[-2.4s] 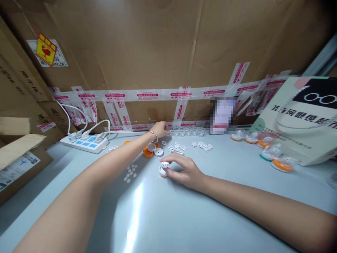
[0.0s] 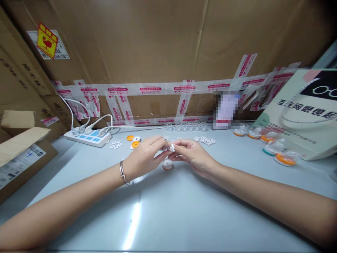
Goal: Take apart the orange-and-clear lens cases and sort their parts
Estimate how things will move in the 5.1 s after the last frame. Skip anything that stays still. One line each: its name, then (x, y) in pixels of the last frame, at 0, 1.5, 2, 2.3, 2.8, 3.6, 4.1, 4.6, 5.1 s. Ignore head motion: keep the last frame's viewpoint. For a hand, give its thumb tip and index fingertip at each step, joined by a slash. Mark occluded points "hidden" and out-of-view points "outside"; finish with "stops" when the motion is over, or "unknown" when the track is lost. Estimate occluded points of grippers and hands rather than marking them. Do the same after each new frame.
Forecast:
white lens basket assembly: (172, 148) (168, 143) (170, 146) (170, 145) (168, 146) (169, 151) (168, 148) (168, 147) (161, 139)
left hand: (170, 151)/(170, 150) (169, 148)/(171, 143) (166, 153)/(170, 151) (166, 148)/(171, 147) (165, 149)/(166, 149) (164, 152)/(169, 152) (168, 152)/(170, 147) (171, 152)/(171, 147) (163, 143)/(162, 139)
right hand: (169, 146)/(169, 149) (170, 143)/(169, 144) (170, 147)/(167, 149) (171, 145)/(167, 145) (168, 143)/(164, 148) (169, 149)/(165, 154) (170, 145)/(169, 148) (170, 148)/(172, 148) (180, 137)/(180, 138)

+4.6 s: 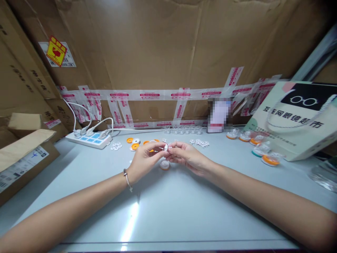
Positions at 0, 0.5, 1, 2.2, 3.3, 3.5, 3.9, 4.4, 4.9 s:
white lens basket assembly: (166, 148) (159, 141) (160, 142) (168, 145) hidden hidden hidden hidden hidden
white round gear cover: (165, 164) (165, 164) (165, 164) (165, 164) (165, 163) (165, 162) (165, 163) (166, 159) (168, 158)
left hand: (168, 152)/(168, 148) (161, 145)/(160, 140) (162, 146)/(161, 141) (165, 149)/(168, 148) (166, 170)/(162, 164) (167, 170)/(162, 164) (168, 171)/(163, 165) (166, 171)/(163, 166) (165, 162)/(167, 162)
right hand: (167, 148)/(169, 149) (177, 139)/(177, 140) (171, 146)/(170, 140) (172, 140)/(172, 140) (172, 159)/(173, 153) (164, 172)/(166, 163) (164, 171)/(167, 164) (166, 166)/(166, 160) (166, 162)/(167, 158)

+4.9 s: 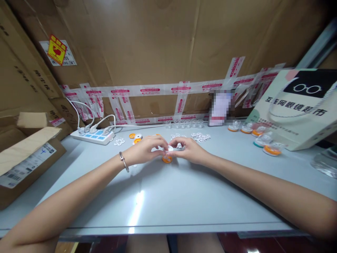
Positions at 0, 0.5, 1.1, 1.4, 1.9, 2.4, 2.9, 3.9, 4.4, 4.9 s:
white round gear cover: (169, 149) (151, 141) (159, 146) hidden hidden hidden hidden (158, 146) stops
left hand: (166, 153)/(169, 153) (150, 141)/(150, 142) (156, 147)/(156, 147) (164, 156)/(165, 156) (166, 159)/(166, 159) (164, 159)/(164, 160) (163, 159)/(162, 160) (136, 157)/(133, 159) (154, 158)/(154, 158) (166, 160)/(167, 162)
right hand: (167, 154)/(168, 150) (172, 139)/(170, 139) (172, 145)/(170, 146) (167, 164)/(167, 156) (166, 165)/(169, 160) (165, 165)/(168, 159) (165, 164)/(168, 160) (166, 164)/(163, 157) (166, 165)/(163, 157) (165, 166)/(167, 161)

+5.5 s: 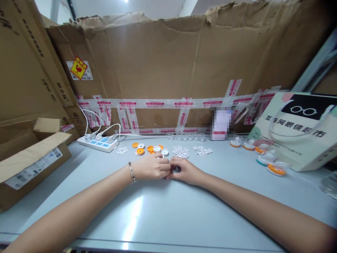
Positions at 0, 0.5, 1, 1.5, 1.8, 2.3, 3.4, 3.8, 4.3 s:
left hand: (169, 173)/(165, 173) (159, 164)/(160, 165) (139, 162)/(135, 165) (154, 168)/(151, 169) (166, 170)/(164, 172) (166, 171)/(162, 173) (161, 165)/(158, 167) (114, 162)/(117, 163) (116, 162)/(115, 164)
right hand: (166, 178)/(170, 174) (166, 179)/(164, 171) (166, 179)/(164, 171) (166, 179)/(165, 171) (166, 179)/(166, 172) (166, 178)/(166, 172) (166, 177)/(166, 172) (167, 177)/(164, 171) (167, 176)/(163, 171)

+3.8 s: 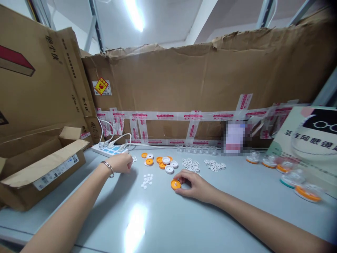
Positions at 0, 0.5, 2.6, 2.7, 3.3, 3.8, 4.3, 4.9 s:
orange lens case base: (176, 184) (176, 184) (141, 152) (141, 155) (145, 155) stops
teal lens case base: (290, 182) (290, 182) (290, 182) (293, 184) (276, 182) (234, 194) (200, 197) (193, 200)
clear lens case cap: (294, 175) (294, 175) hidden hidden (275, 175) (230, 185) (198, 187) (191, 188)
small white plastic ring: hidden hidden (176, 186) (176, 186) (176, 186) (176, 186) (127, 159) (128, 157)
left hand: (126, 170)/(127, 172) (127, 170)/(126, 172) (144, 154)/(144, 151) (142, 157)/(143, 153) (146, 158)/(146, 154) (176, 188)/(178, 190) (129, 162)/(128, 164) (126, 159)/(126, 159)

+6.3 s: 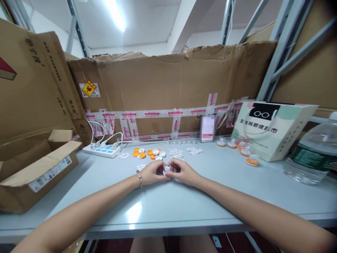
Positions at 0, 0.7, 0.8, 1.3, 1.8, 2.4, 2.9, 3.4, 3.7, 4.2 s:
teal lens case base: (167, 171) (165, 172) (164, 172) (165, 172) (168, 183) (169, 182) (167, 185) (164, 186) (166, 185) (166, 183)
clear lens case cap: (167, 167) (167, 169) (167, 170) (168, 169) (169, 177) (168, 178) (168, 181) (172, 174) (175, 171) (204, 139)
left hand: (170, 179)/(165, 172) (170, 180)/(167, 174) (170, 181)/(167, 175) (170, 180)/(166, 176) (173, 189)/(167, 185) (168, 187)/(168, 187) (166, 190)/(167, 185) (169, 190)/(170, 187) stops
right hand: (165, 175)/(169, 171) (165, 174)/(169, 170) (166, 174)/(168, 170) (166, 174)/(165, 170) (165, 184)/(168, 175) (165, 185)/(167, 179) (164, 190)/(167, 181) (166, 183)/(166, 177) (170, 180)/(169, 173) (200, 141)/(200, 138)

